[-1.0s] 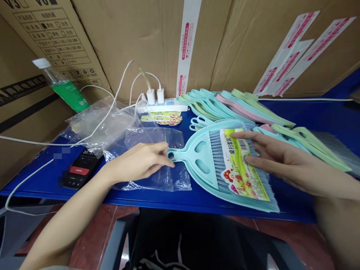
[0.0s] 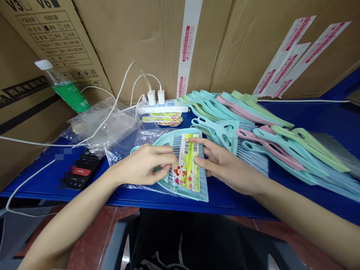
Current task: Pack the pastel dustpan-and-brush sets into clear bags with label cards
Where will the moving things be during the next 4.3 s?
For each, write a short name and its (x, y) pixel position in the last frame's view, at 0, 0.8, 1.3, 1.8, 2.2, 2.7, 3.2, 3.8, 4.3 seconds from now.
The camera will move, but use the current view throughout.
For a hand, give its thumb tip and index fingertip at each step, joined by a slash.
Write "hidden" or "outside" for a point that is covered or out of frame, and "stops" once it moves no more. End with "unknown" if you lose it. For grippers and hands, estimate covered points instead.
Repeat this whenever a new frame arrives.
mint dustpan-and-brush set with label card: (179, 161) (177, 157) (174, 158) (164, 157) (168, 158) (169, 158) (169, 158) (162, 161) (164, 165)
clear plastic bag: (152, 160) (166, 159) (165, 160) (165, 161) (168, 162) (170, 162) (170, 162) (168, 165) (170, 170)
left hand: (167, 164)/(173, 173) (131, 145)/(139, 147) (133, 156)/(140, 149) (126, 153)/(131, 152) (130, 159)/(132, 154) (130, 159)/(133, 155) (130, 159)/(132, 155) (122, 161)/(129, 153) (132, 158)/(142, 152)
right hand: (189, 157)/(182, 140) (189, 152)/(183, 137) (189, 151)/(182, 137) (187, 158)/(180, 142) (186, 160)/(178, 149) (183, 164)/(175, 151) (187, 157)/(188, 149) (188, 161)/(188, 151) (196, 144)/(190, 140)

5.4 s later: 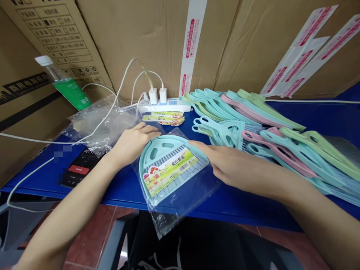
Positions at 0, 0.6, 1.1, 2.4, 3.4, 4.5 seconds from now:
mint dustpan-and-brush set with label card: (170, 164) (171, 164) (173, 161) (174, 155) (173, 156) (175, 154)
clear plastic bag: (174, 178) (175, 176) (175, 172) (174, 170) stops
left hand: (149, 139)/(159, 136) (154, 143)/(160, 140) (160, 138)/(165, 134) (163, 177)/(161, 186) (144, 180)/(150, 188) (139, 175)/(149, 183)
right hand: (213, 166)/(184, 147) (215, 175)/(191, 156) (205, 144)/(193, 144) (190, 178)/(196, 185) (186, 180)/(194, 181) (190, 183)/(198, 178)

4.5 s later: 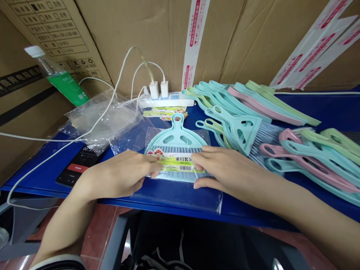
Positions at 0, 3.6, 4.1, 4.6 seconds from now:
clear plastic bag: (178, 167) (180, 156) stops
left hand: (141, 174)/(151, 182) (161, 167)/(162, 170) (148, 173)/(151, 181) (156, 176)/(159, 180)
right hand: (194, 182)/(204, 177) (202, 180)/(199, 190) (203, 174)/(203, 189) (195, 179)/(201, 187)

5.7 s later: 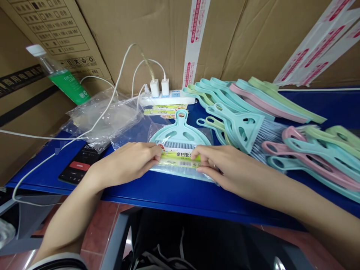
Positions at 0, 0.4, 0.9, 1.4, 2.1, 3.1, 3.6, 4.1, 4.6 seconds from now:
left hand: (157, 159)/(153, 166) (157, 154)/(154, 158) (157, 151)/(152, 155) (156, 152)/(152, 155) (148, 150)/(157, 147) (156, 161)/(178, 165) (158, 164)/(180, 166) (152, 158)/(171, 168) (145, 156)/(166, 167)
right hand: (197, 165)/(196, 168) (198, 165)/(189, 155) (203, 154)/(198, 143) (204, 150)/(197, 139) (212, 153)/(196, 139) (215, 163)/(182, 165) (213, 169)/(180, 168) (222, 171)/(198, 173) (237, 167)/(214, 173)

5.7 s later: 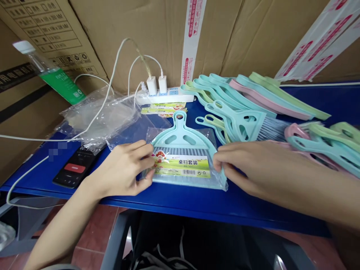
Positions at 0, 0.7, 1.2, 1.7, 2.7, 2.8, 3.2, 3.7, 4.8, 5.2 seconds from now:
left hand: (154, 165)/(149, 170) (159, 171)/(173, 167) (158, 167)/(171, 167) (150, 162)/(162, 167) (142, 158)/(144, 172) (141, 158)/(143, 170) (146, 162)/(146, 170) (155, 168)/(151, 173) (155, 172)/(172, 171) (154, 172)/(172, 171)
right hand: (221, 161)/(223, 176) (202, 170)/(183, 174) (205, 168)/(184, 174) unknown

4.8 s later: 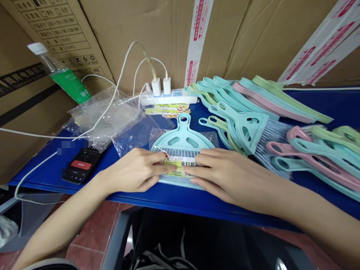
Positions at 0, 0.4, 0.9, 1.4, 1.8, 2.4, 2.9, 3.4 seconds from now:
left hand: (160, 169)/(176, 169) (159, 169)/(176, 169) (161, 169)/(179, 168) (163, 172)/(178, 169) (166, 173)/(179, 169) (164, 174)/(188, 166) (163, 174)/(183, 169) (166, 174)/(179, 172)
right hand: (192, 177)/(189, 178) (191, 176)/(187, 176) (193, 175)/(188, 176) (200, 173)/(195, 178) (203, 169)/(201, 179) (198, 172)/(198, 180) (195, 176)/(196, 180) (197, 178)/(199, 181)

